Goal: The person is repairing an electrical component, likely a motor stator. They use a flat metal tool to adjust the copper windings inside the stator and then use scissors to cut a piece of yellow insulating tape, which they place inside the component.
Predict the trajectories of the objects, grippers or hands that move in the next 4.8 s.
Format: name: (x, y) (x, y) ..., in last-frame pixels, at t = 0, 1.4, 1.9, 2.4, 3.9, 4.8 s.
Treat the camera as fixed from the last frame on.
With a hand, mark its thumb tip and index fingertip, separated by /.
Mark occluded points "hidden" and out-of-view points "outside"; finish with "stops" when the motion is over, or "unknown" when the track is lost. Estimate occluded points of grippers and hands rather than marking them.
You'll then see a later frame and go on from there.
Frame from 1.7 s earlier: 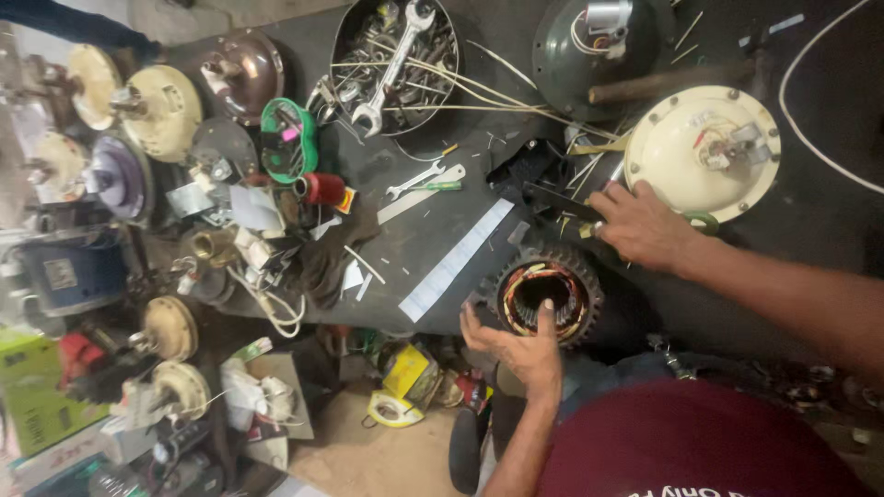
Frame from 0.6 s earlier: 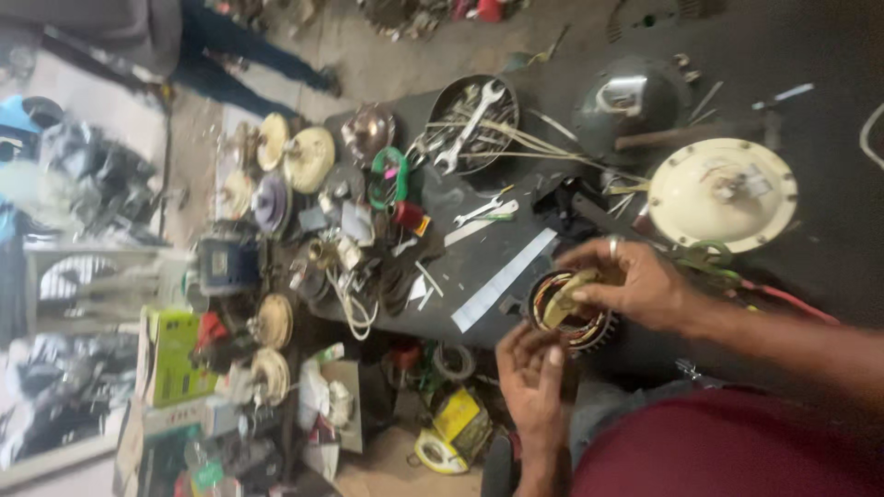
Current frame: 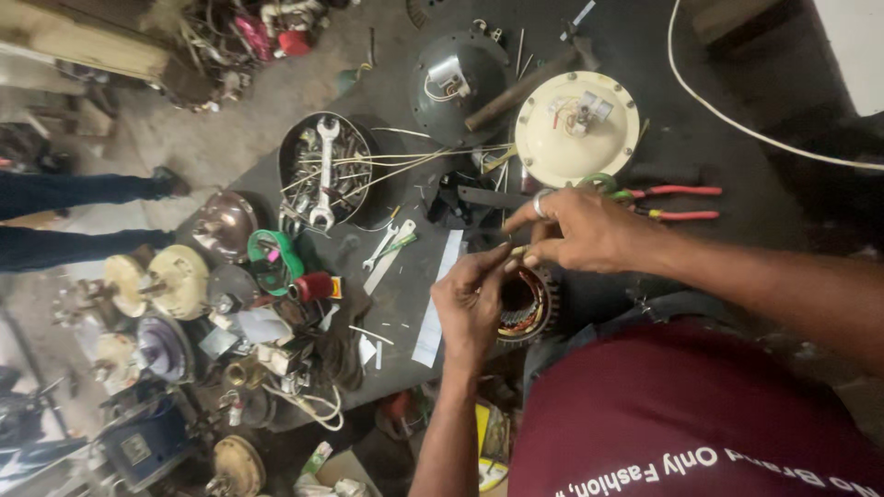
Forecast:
motor stator with copper windings: (519, 302) (522, 292) (495, 301) (505, 300) (500, 307) (495, 308)
small flat yellowish strip: (514, 258) (589, 272) (550, 302) (560, 299) hidden hidden
left hand: (503, 261)/(502, 243) (508, 288)/(456, 242) (545, 330)/(521, 313) (553, 321)/(542, 309) (522, 335)/(509, 327) (529, 331)/(516, 320)
right hand: (534, 262)/(517, 240) (588, 265)/(585, 242) (570, 292)/(554, 284) (577, 287)/(548, 291) (563, 306)/(542, 315) (541, 301)/(497, 259)

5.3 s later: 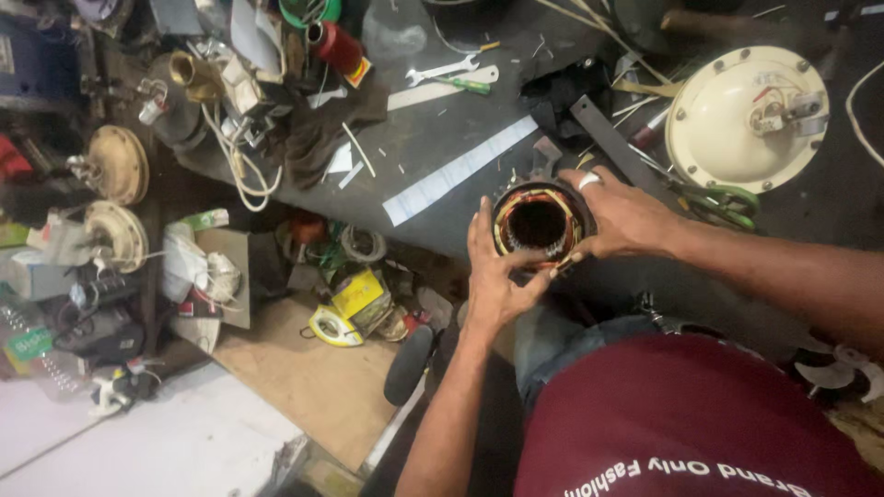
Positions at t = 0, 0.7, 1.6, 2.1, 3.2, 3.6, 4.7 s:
left hand: (551, 271)/(546, 249) (560, 271)/(546, 253) (583, 265)/(578, 242) (576, 269)/(577, 251) (567, 287)/(524, 260) (565, 271)/(479, 236) (577, 270)/(478, 229)
right hand: (576, 257)/(568, 170) (570, 246)/(574, 176) (575, 224)/(566, 171) (575, 227)/(567, 171) (575, 261)/(572, 170) (573, 265)/(571, 174) (583, 262)/(576, 175)

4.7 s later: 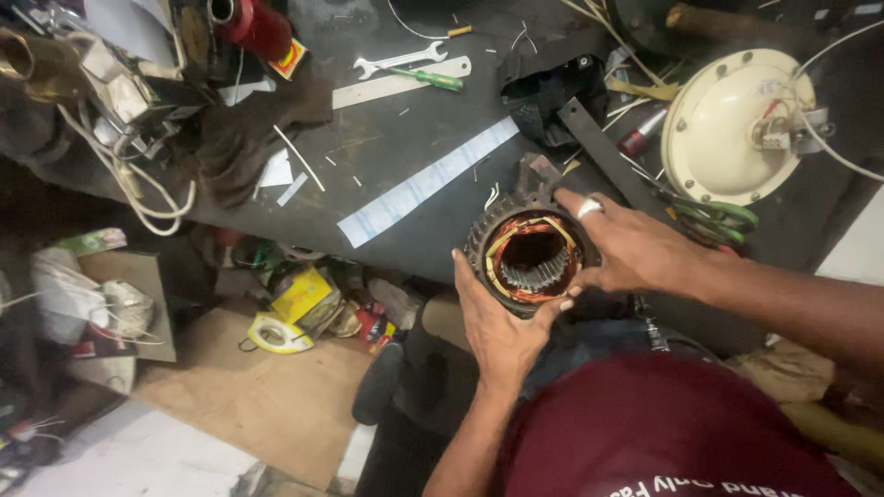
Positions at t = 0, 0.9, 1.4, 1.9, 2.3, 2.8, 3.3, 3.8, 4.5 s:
motor stator with copper windings: (529, 251) (522, 248) (535, 242) (536, 239) (538, 238) (535, 237) (548, 244) (525, 226) (518, 231)
left hand: (567, 301)/(452, 257) (554, 290)/(459, 259) (564, 297)/(470, 250) (567, 291)/(473, 245) (567, 291)/(473, 246) (569, 299)/(477, 248) (563, 297)/(475, 248) (543, 288)/(491, 246) (544, 247)/(527, 226)
right hand: (571, 289)/(559, 189) (583, 285)/(588, 204) (604, 302)/(583, 265) (610, 287)/(595, 252) (618, 286)/(635, 195) (595, 288)/(613, 198) (618, 285)/(645, 218) (587, 273)/(599, 194) (577, 280)/(586, 235)

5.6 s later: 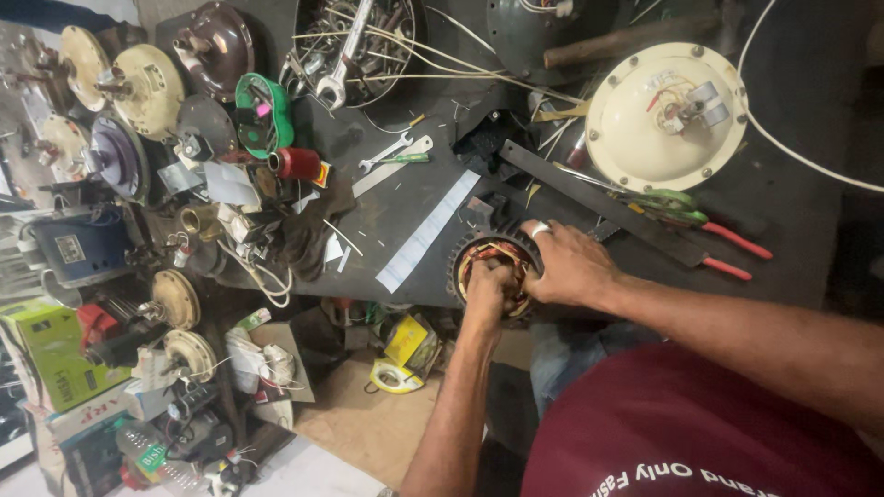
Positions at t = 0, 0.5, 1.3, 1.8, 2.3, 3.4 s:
motor stator with copper windings: (495, 269) (498, 278) (502, 271) (519, 260) (528, 250) (529, 241)
left hand: (510, 273)/(515, 275) (511, 269)/(508, 263) (460, 266)/(457, 236) (483, 263)/(466, 234) (505, 253)/(486, 223) (516, 254)/(500, 217)
right hand: (529, 278)/(532, 227) (525, 277)/(533, 226) (550, 291)/(541, 234) (589, 260)/(569, 223) (587, 253)/(575, 231) (583, 250)/(592, 213)

